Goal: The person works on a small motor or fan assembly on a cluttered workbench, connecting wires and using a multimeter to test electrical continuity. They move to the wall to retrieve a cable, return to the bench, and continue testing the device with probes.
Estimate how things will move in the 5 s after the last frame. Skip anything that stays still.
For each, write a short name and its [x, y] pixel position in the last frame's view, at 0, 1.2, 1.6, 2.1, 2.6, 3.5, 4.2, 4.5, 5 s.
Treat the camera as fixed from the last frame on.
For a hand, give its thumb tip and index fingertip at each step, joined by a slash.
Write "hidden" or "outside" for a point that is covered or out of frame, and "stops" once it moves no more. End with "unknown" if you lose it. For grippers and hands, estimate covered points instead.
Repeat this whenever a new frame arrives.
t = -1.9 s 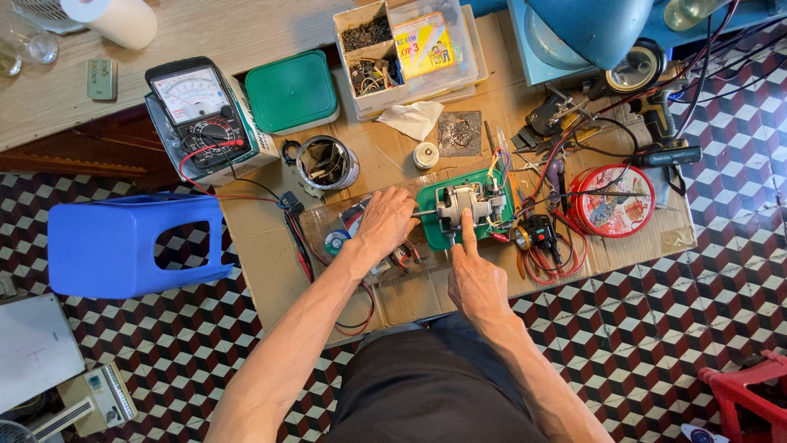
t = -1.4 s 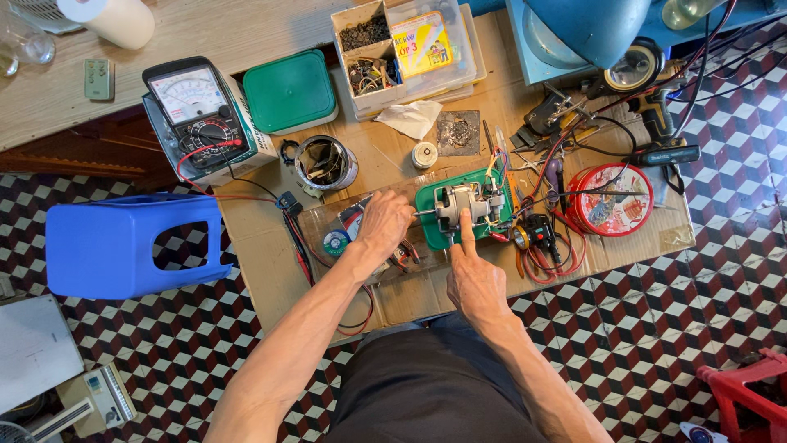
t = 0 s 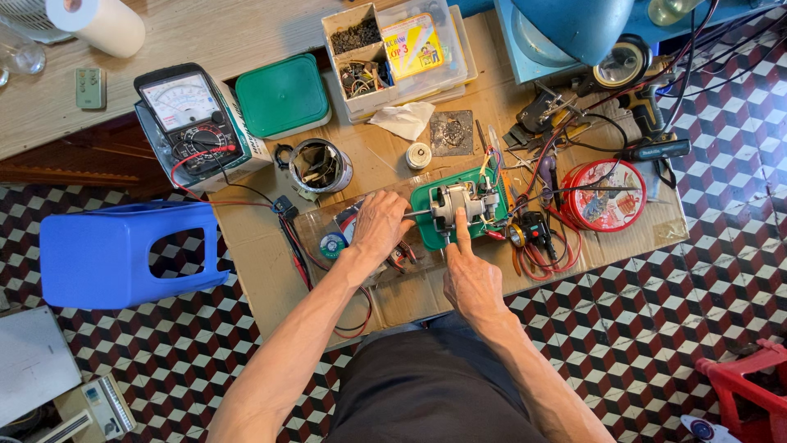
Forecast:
small metal motor with shaft: [456, 204] [460, 200] [473, 205] stops
left hand: [408, 226]/[405, 210] [407, 221]/[406, 200] [405, 264]/[400, 245] [579, 361]/[565, 357] [778, 263]/[756, 258] [758, 89]/[736, 76] [732, 43]/[707, 41] [742, 35]/[718, 33] outside
right hand: [455, 270]/[458, 263] [458, 267]/[461, 258] [476, 305]/[477, 288] [574, 379]/[575, 366] outside/[773, 250] outside outside outside outside

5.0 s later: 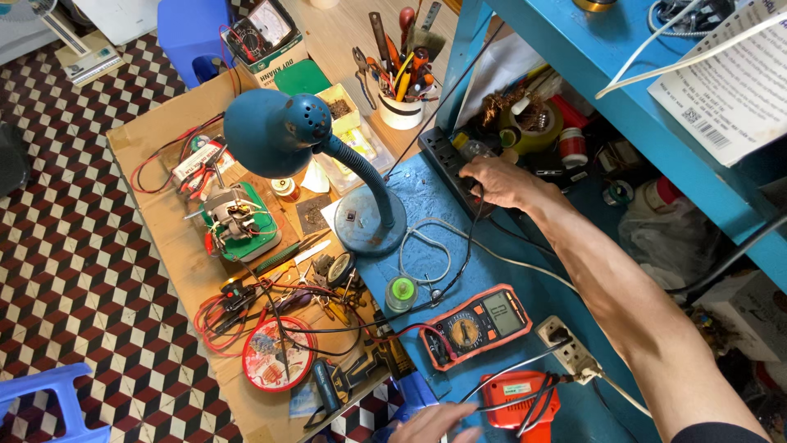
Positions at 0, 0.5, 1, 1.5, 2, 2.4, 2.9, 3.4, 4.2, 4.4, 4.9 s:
black plug with cord: [469, 182] [465, 185] [463, 193] [484, 185] [660, 368] outside [480, 376] [525, 405] [535, 389] [552, 362] [566, 345]
orange soldering gun wrapped in black cord: [523, 401] [523, 401] [523, 401] [523, 401] [523, 401] [523, 401] [547, 385] outside outside outside outside
black power strip: [450, 166] [449, 178] [453, 182] [477, 172] stops
left hand: [475, 426]/[471, 400] outside/[520, 419] outside/[496, 432] outside/[488, 427] outside/[490, 428] outside [478, 420]/[492, 413] outside/[529, 440] [532, 418]/[526, 400] [558, 408]/[541, 397] [586, 387]/[576, 375]
right hand: [475, 191]/[469, 178] [473, 199]/[471, 190] [475, 199]/[470, 188] [483, 192]/[486, 181] [664, 396]/[680, 381] outside [542, 432]/[595, 416] outside outside outside outside

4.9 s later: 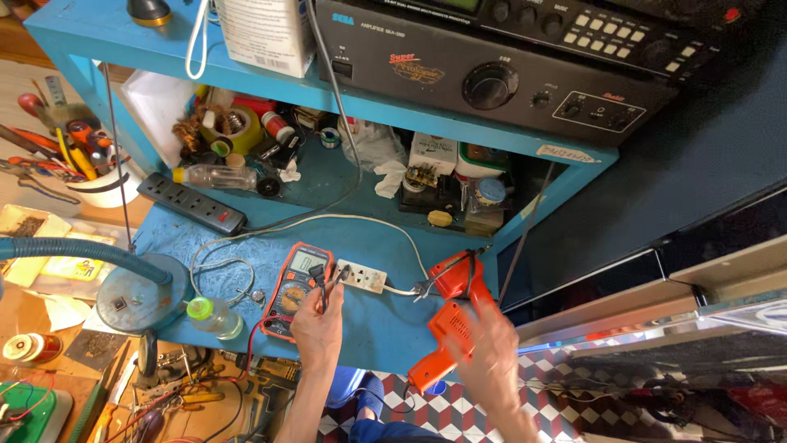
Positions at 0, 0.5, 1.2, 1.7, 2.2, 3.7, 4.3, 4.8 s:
black plug with cord: [317, 273] [269, 311] [327, 270] [321, 217] [326, 234] [321, 245] stops
white power strip: [360, 277] [360, 277] [360, 277] [360, 277] [360, 277] [363, 320] [352, 321] [337, 324]
blue and gray clamp meter: hidden hidden hidden hidden [452, 250] [421, 418] [421, 418] [426, 437]
left hand: [338, 287]/[334, 285] [293, 332]/[301, 314] [346, 306]/[348, 292] [344, 267]/[340, 258] [349, 283]/[338, 268] [352, 327]/[368, 310] [364, 319]/[371, 316] [359, 340]/[370, 308]
right hand: [450, 339]/[467, 308] [443, 340]/[446, 314] [467, 235]/[477, 224] [464, 164]/[475, 155] [460, 260]/[450, 252] [430, 412]/[408, 413] [426, 412]/[409, 421] [450, 426]/[413, 423]

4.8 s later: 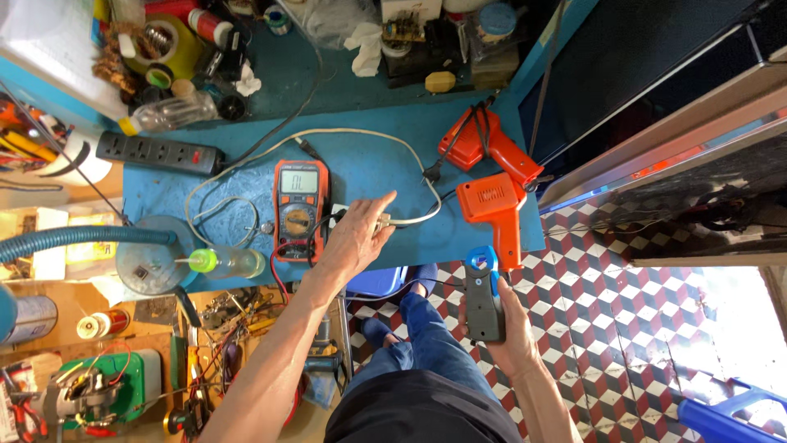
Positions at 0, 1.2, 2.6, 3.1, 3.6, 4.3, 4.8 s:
white power strip: [362, 219] [359, 236] [349, 209] [344, 204] stops
blue and gray clamp meter: [483, 295] [478, 310] [427, 198] [435, 200] [436, 199] [431, 234] [427, 246]
left hand: [390, 228]/[391, 192] [407, 285]/[406, 241] [389, 197]/[397, 203] [396, 205]/[402, 213] [396, 196]/[398, 200] [396, 212]/[401, 214] [394, 211]/[400, 212]
right hand: [506, 281]/[468, 286] [469, 308]/[457, 302] [411, 194]/[409, 192] [421, 195]/[419, 193] [422, 197]/[423, 196] [421, 229]/[418, 222] [412, 246]/[417, 241]

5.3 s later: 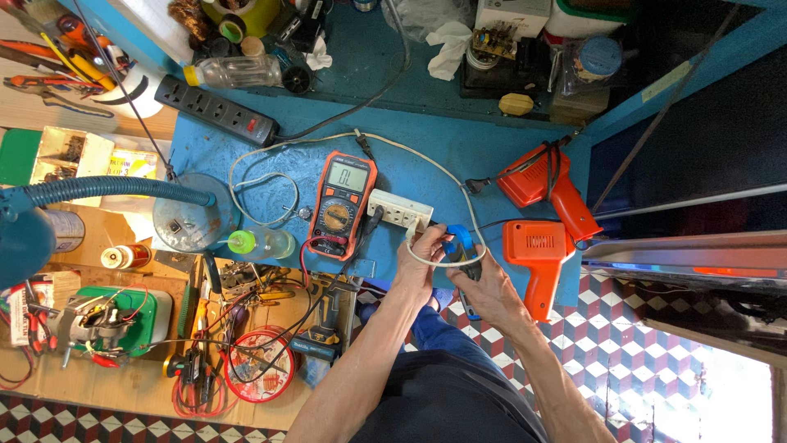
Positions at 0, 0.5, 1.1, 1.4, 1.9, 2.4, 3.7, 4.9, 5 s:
white power strip: [400, 210] [400, 210] [400, 210] [400, 210] [400, 210] [405, 202] [412, 224] stops
blue and gray clamp meter: [465, 268] [461, 268] [461, 270] [462, 272] [461, 253] [461, 253] [459, 249] [451, 257] [451, 256]
left hand: [442, 227]/[441, 229] [442, 223]/[446, 227] [429, 231]/[434, 231] [432, 229]/[442, 230] [433, 231]/[433, 221] [430, 192]/[413, 187] [439, 295]/[424, 266] [465, 291]/[433, 256] [465, 291]/[433, 257]
right hand: [449, 271]/[463, 259] [447, 271]/[457, 252] [447, 267]/[447, 257] [448, 264]/[444, 260] [459, 290]/[492, 248] [462, 288]/[489, 251] [463, 295]/[468, 290] [473, 260]/[468, 255] [472, 258]/[470, 254]

